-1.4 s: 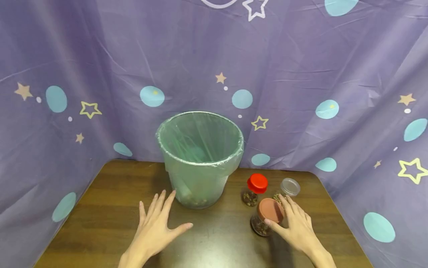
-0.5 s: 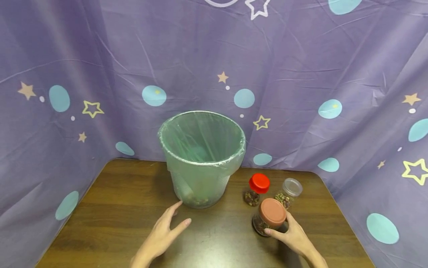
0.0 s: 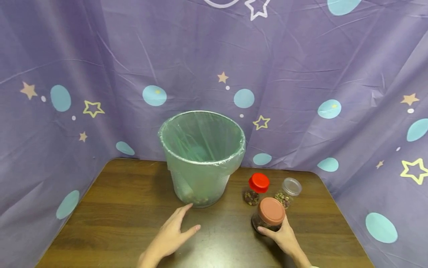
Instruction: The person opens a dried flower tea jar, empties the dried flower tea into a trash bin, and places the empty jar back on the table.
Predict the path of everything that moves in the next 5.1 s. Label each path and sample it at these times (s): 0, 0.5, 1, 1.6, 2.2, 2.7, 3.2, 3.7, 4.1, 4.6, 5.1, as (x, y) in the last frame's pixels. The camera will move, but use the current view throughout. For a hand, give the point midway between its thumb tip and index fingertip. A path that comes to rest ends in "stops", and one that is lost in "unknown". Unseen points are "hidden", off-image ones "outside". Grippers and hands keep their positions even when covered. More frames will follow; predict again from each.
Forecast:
clear plastic tea jar: (264, 220) (261, 219) (253, 221) (239, 225) (238, 228) stops
terracotta-colored jar lid: (272, 210) (265, 208) (251, 210) (234, 214) (229, 218) (228, 224) (226, 222) (228, 221) stops
dried flower tea: (261, 224) (260, 224) (257, 227) (242, 230) (240, 234) (240, 237) (240, 235) (240, 235) stops
left hand: (190, 213) (198, 217) (207, 219) (222, 218) (230, 222) (231, 225) (230, 223) (232, 222) (234, 218) stops
right hand: (263, 216) (257, 217) (247, 220) (232, 221) (228, 225) (227, 230) (224, 229) (226, 228) (227, 227) stops

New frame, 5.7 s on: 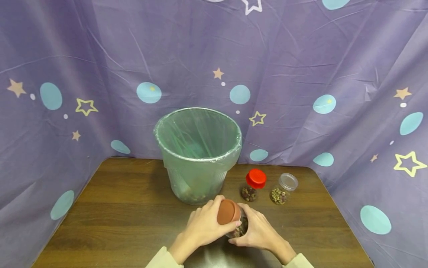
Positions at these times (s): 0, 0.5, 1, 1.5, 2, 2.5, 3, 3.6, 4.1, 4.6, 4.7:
terracotta-colored jar lid: (228, 213) (228, 215) (227, 217) (226, 215) (224, 214) (226, 218) (223, 220) (225, 223) (225, 221) (225, 218) (225, 218)
left hand: (227, 211) (226, 219) (226, 217) (227, 215) (223, 211) (225, 220) (224, 220) (225, 224) (227, 220) (227, 215) (226, 214)

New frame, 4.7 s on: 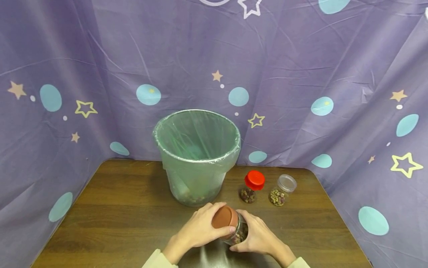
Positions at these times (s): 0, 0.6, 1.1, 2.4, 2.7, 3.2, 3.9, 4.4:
terracotta-colored jar lid: (224, 219) (223, 217) (220, 214) (195, 211) (190, 208) (183, 209) (178, 210) (178, 212)
left hand: (225, 215) (224, 213) (220, 210) (196, 205) (191, 203) (182, 204) (176, 206) (175, 208)
right hand: (227, 230) (227, 229) (228, 229) (234, 226) stops

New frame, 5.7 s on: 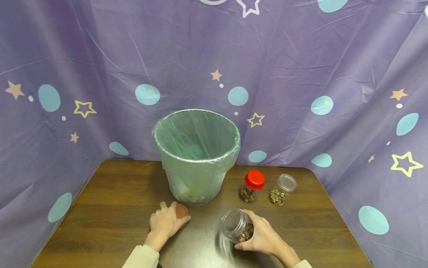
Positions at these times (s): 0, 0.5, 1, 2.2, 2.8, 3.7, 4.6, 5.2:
clear plastic tea jar: (237, 226) (239, 226) (238, 225) (245, 216) (249, 205) (258, 189) (261, 180) (261, 174)
dried flower tea: (245, 233) (246, 233) (246, 232) (252, 223) (255, 213) (264, 198) (267, 187) (266, 180)
left hand: (177, 210) (178, 213) (178, 212) (166, 200) (152, 182) (144, 150) (147, 126) (154, 133)
right hand: (233, 229) (234, 229) (233, 228) (240, 218) (244, 209) (252, 193) (254, 183) (254, 177)

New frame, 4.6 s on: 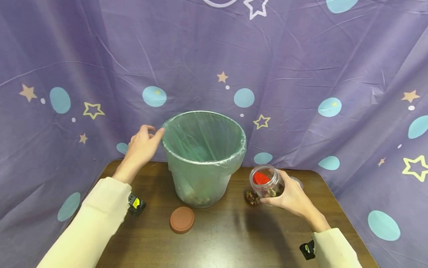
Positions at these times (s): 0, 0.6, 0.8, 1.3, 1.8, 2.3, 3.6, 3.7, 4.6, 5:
clear plastic tea jar: (267, 182) (267, 176) (266, 172) (268, 159) (263, 142) (258, 134) (247, 132) (247, 132) (240, 134) (237, 134)
dried flower tea: (273, 190) (273, 183) (273, 180) (274, 167) (270, 149) (267, 140) (252, 137) (251, 138) (244, 137) (241, 138)
left hand: (153, 128) (160, 135) stops
right hand: (260, 186) (260, 180) (260, 176) (262, 162) (259, 146) (256, 138) (244, 131) (244, 131) (236, 130) (236, 128)

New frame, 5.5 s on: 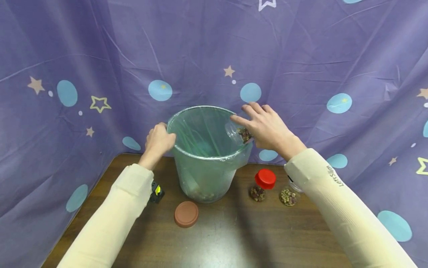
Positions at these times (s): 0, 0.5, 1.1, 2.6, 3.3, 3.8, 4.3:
dried flower tea: (245, 135) (244, 136) (246, 136) (239, 137) (239, 141) (239, 142) (238, 144)
right hand: (240, 125) (239, 125) (243, 128) (236, 117) (235, 118) (234, 119) (232, 120)

